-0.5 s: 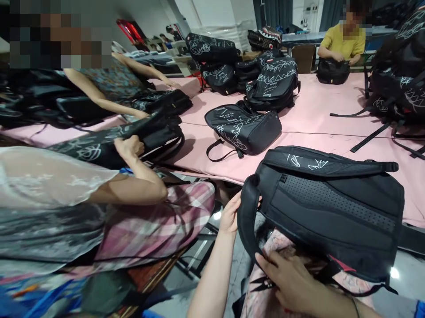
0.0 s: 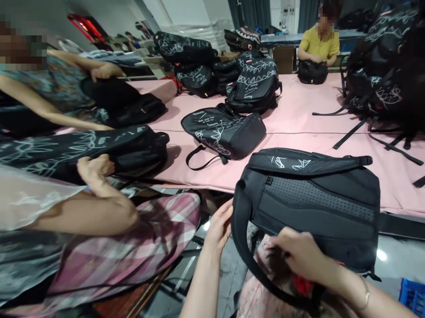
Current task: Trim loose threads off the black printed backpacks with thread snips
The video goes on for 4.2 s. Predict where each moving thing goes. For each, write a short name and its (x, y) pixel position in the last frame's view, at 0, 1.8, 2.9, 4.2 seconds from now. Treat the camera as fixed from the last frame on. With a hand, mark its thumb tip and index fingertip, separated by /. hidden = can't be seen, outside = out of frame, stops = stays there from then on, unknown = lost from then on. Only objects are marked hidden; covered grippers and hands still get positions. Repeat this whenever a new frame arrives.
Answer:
thread snips with red tie: (279, 251) (334, 155) (287, 163) (257, 307)
left hand: (234, 207)/(237, 198) (259, 164)/(259, 165) (259, 160)/(258, 166) (234, 223)/(234, 209)
right hand: (289, 254)/(270, 243) (326, 160)/(334, 164) (278, 163)/(280, 168) outside/(239, 280)

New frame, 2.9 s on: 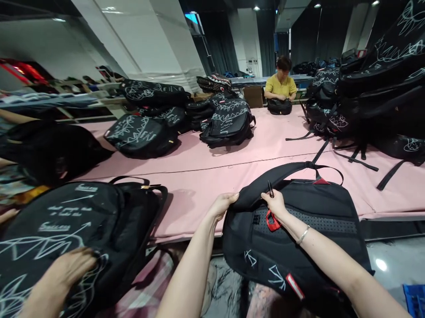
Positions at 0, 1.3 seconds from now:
black backpack with white scribble print: (296, 234) (305, 244)
thread snips with red tie: (271, 192) outside
left hand: (243, 195)/(243, 200) (222, 276)/(220, 257)
right hand: (262, 193)/(265, 198) outside

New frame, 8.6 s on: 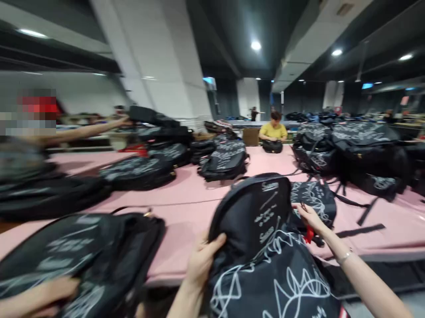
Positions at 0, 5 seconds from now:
black backpack with white scribble print: (266, 261) (257, 247)
thread snips with red tie: (299, 210) (321, 289)
left hand: (223, 232)/(224, 225) (304, 258)/(305, 260)
right hand: (295, 207)/(291, 209) (323, 295)/(320, 298)

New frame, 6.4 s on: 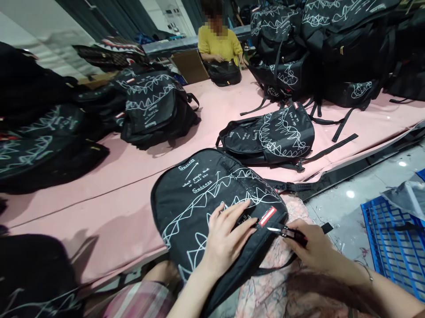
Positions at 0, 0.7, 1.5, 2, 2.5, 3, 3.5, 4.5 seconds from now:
black backpack with white scribble print: (216, 216) (209, 221) (213, 221) (210, 223) (210, 223) (209, 225) (210, 227) (206, 231)
thread snips with red tie: (286, 232) (273, 232) (285, 203) (284, 204) (272, 212) (274, 213) (282, 205) (278, 206)
left hand: (249, 228)/(257, 221) (249, 231)/(257, 229) (257, 262)/(257, 242) (255, 261)/(257, 242) (254, 259)/(256, 242) (248, 265)/(254, 247) (246, 269)/(251, 251) (242, 268)/(250, 252)
right hand: (289, 241)/(286, 233) (275, 241)/(276, 243) (286, 203)/(283, 202) (287, 203)/(284, 202) (276, 213)/(274, 210) (277, 214)/(275, 212) (282, 210)/(284, 208) (276, 214)/(276, 211)

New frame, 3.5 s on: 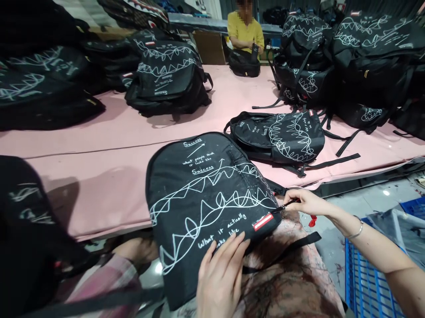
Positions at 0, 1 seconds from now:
right hand: (285, 209)/(287, 208) (278, 212)/(278, 210)

